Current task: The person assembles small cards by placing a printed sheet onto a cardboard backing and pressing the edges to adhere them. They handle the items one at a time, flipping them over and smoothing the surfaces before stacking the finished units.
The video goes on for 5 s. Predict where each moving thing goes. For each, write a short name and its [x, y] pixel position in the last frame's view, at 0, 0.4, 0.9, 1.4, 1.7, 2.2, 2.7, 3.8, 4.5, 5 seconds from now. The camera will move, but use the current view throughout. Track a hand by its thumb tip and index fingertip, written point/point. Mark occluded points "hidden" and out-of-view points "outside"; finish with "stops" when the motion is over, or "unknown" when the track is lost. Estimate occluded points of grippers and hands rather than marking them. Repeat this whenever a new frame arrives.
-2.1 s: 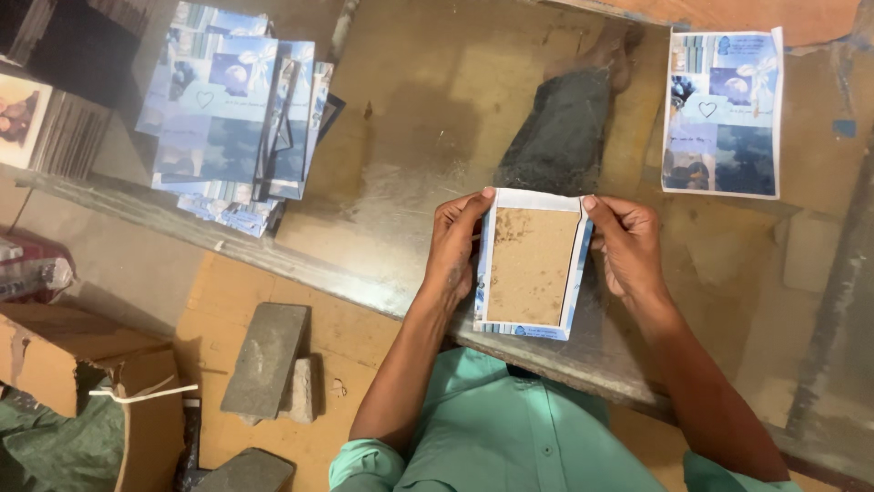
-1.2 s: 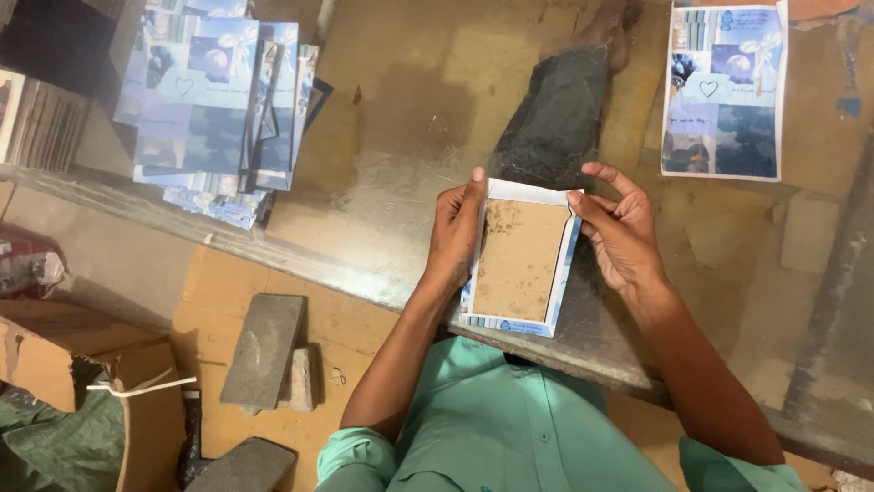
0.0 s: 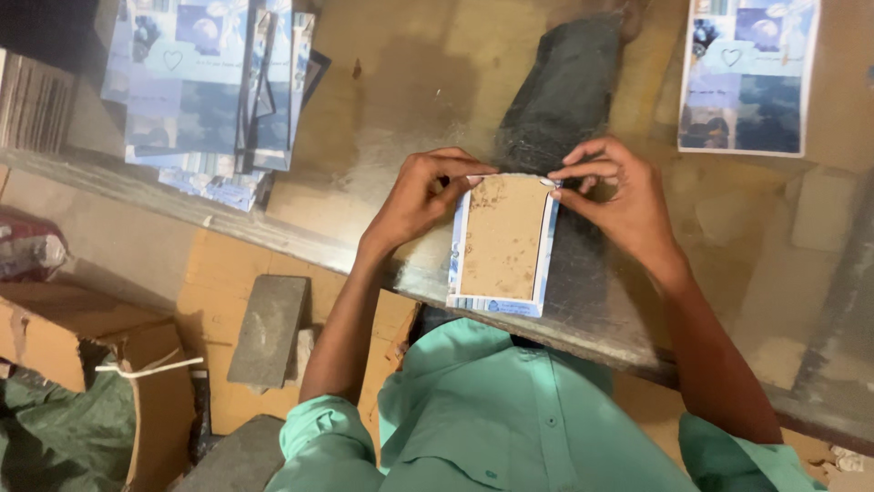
cardboard card with blue printed cover: [503, 242] [499, 255] [502, 248] [498, 248] [494, 250] [487, 247] [295, 25] [149, 55] stops
cardboard card with blue printed cover: [747, 61] [747, 61] [747, 61] [747, 61] [747, 61] [747, 61] [747, 61] [558, 161] [571, 173] [573, 174]
left hand: [473, 182]/[490, 172] [492, 228]/[507, 184] [495, 217]/[497, 204] [533, 134]/[565, 104] [517, 53]/[515, 4] [545, 111]/[533, 88] [179, 74]/[188, 73] [482, 147]/[477, 132] [517, 132]/[530, 106] [512, 138]/[527, 116]
right hand: [556, 193]/[568, 164] [542, 218]/[556, 183] [524, 252]/[517, 180] [519, 247]/[517, 204] [517, 256]/[564, 170] [500, 289]/[550, 187] [539, 219]/[546, 205] [533, 228]/[533, 210] [542, 182]/[546, 147] [544, 184]/[545, 149]

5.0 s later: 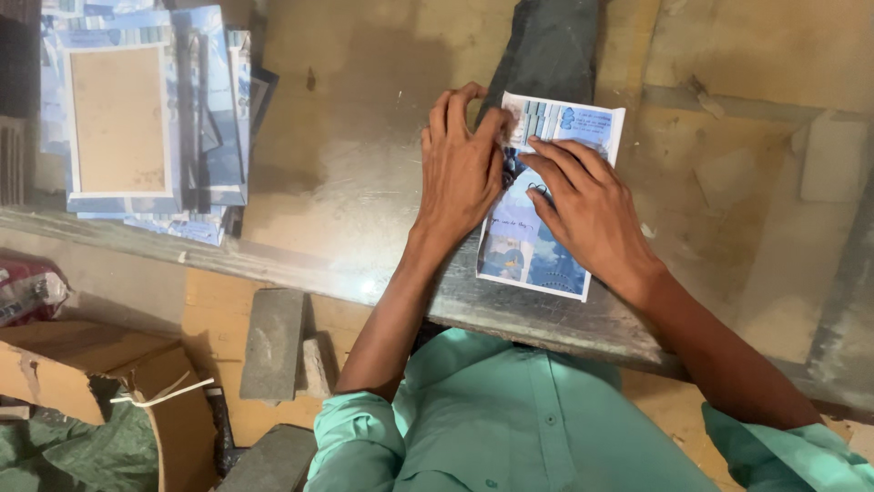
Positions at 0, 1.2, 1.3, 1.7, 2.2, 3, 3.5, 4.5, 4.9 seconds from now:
cardboard card with blue printed cover: [549, 197] [554, 192] [554, 193] [555, 193] [554, 190] [561, 187] [563, 187] stops
left hand: [492, 147]/[505, 121] [493, 149]/[508, 124] [493, 149]/[508, 126] [492, 153]/[504, 134] [492, 164]/[500, 139] [494, 201]/[505, 167] [491, 201]/[505, 170] [494, 199]/[504, 175] [491, 199]/[502, 177]

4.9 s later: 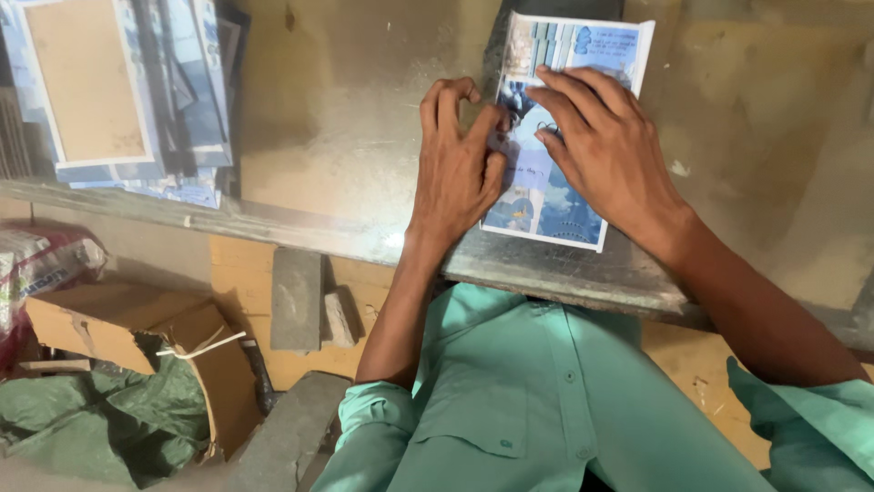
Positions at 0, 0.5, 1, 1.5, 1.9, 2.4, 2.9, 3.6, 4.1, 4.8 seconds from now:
left hand: [490, 152]/[500, 126] [465, 161]/[445, 154] [339, 285]/[336, 282] [529, 275]/[516, 214] [544, 274]/[522, 209] [503, 251]/[474, 196] [541, 258]/[515, 201] [521, 248]/[490, 193] [550, 250]/[526, 189] [546, 246]/[511, 185]
right hand: [540, 136]/[537, 93] [544, 135]/[540, 90] [540, 142]/[540, 107] [536, 181]/[527, 107] [535, 178]/[526, 103] [535, 181]/[528, 105] [537, 182]/[528, 106] [545, 158]/[531, 109] [541, 149]/[527, 97] [541, 159]/[524, 111]

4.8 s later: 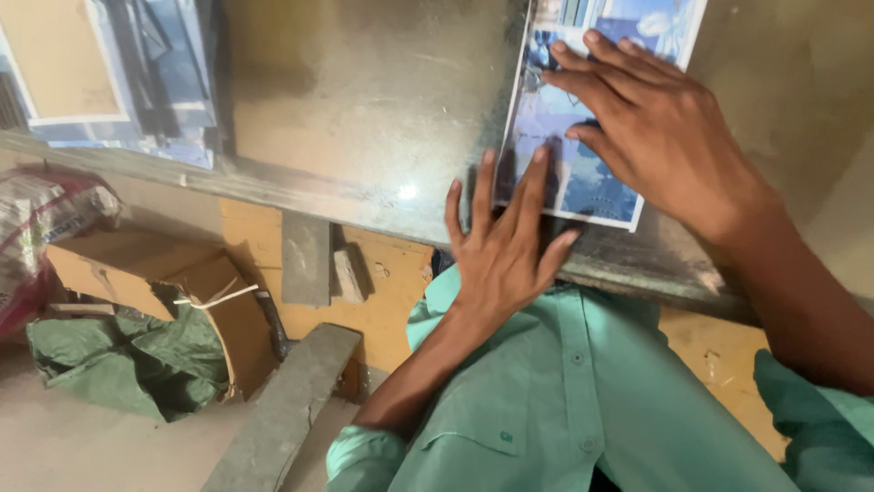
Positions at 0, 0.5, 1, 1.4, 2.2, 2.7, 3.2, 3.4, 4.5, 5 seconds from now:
cardboard card with blue printed cover: [599, 90] [601, 82] [600, 88] [595, 90] [599, 89] [598, 94] [597, 94] [594, 95] [597, 108] [598, 107]
left hand: [572, 227]/[535, 159] [596, 255]/[565, 178] [595, 229]/[538, 158] [619, 246]/[550, 168] [618, 257]/[549, 175] [575, 208]/[505, 142] [566, 243]/[511, 164] [569, 222]/[513, 146] [551, 222]/[496, 147] [417, 200]/[390, 182]

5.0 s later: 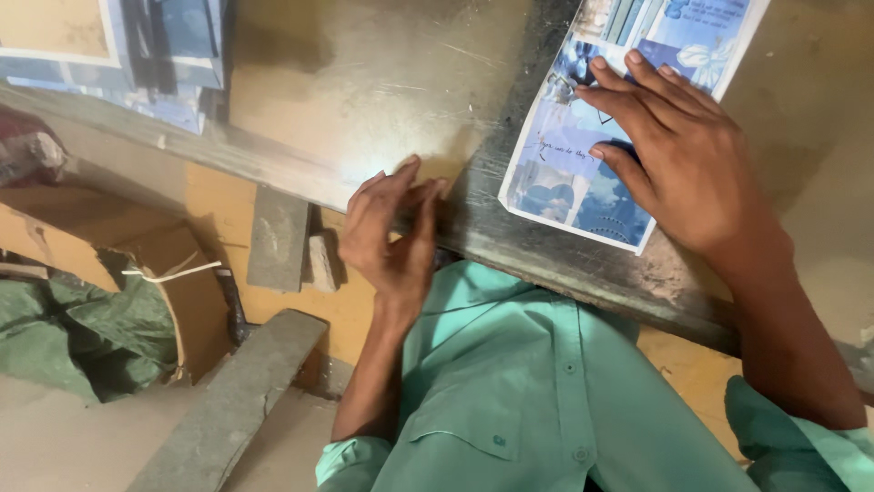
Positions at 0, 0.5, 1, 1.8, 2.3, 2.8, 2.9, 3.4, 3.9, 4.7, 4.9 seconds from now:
cardboard card with blue printed cover: [625, 118] [634, 114] [641, 115] [608, 155] [578, 195] [596, 133] [599, 128] [587, 132] [592, 136] [611, 147] [564, 230]
left hand: [430, 186]/[410, 162] [268, 232]/[254, 228] [260, 234]/[255, 213] [479, 200]/[457, 123] [546, 178]/[586, 139] [548, 112]/[578, 61] [546, 117]/[577, 70] [547, 127]/[564, 91] [479, 144]/[451, 77] [494, 205]/[518, 101] [514, 178]/[571, 37]
right hand: [593, 149]/[593, 93] [532, 209]/[546, 160] [724, 133]/[731, 149] [639, 219]/[658, 186] [622, 188]/[639, 131] [627, 111]/[638, 63] [635, 108]/[640, 65] [574, 163]/[636, 60] [617, 164]/[771, 60] [650, 219]/[649, 187] [632, 240]/[651, 217]

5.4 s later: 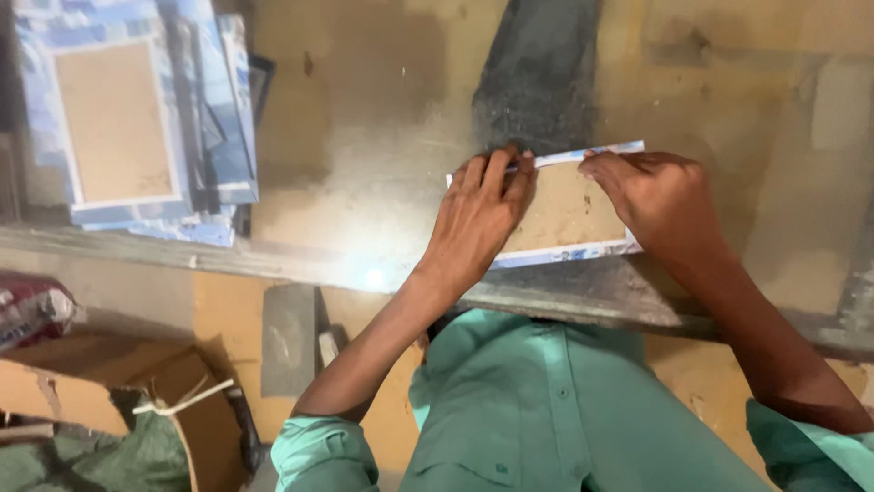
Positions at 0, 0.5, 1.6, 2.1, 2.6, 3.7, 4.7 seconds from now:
cardboard card with blue printed cover: [553, 208] [543, 203] [558, 179] [545, 173] [545, 175] stops
left hand: [506, 198]/[524, 156] [453, 192]/[456, 165] [498, 118]/[532, 128] [484, 81]/[514, 100] [502, 85]/[520, 92] [506, 75]/[541, 92] [458, 83]/[481, 72]
right hand: [589, 171]/[588, 161] [578, 221]/[614, 150] [638, 107]/[605, 121] [609, 70]/[592, 83] [592, 87]/[591, 87] [587, 95]/[579, 94] [596, 94]/[589, 93]

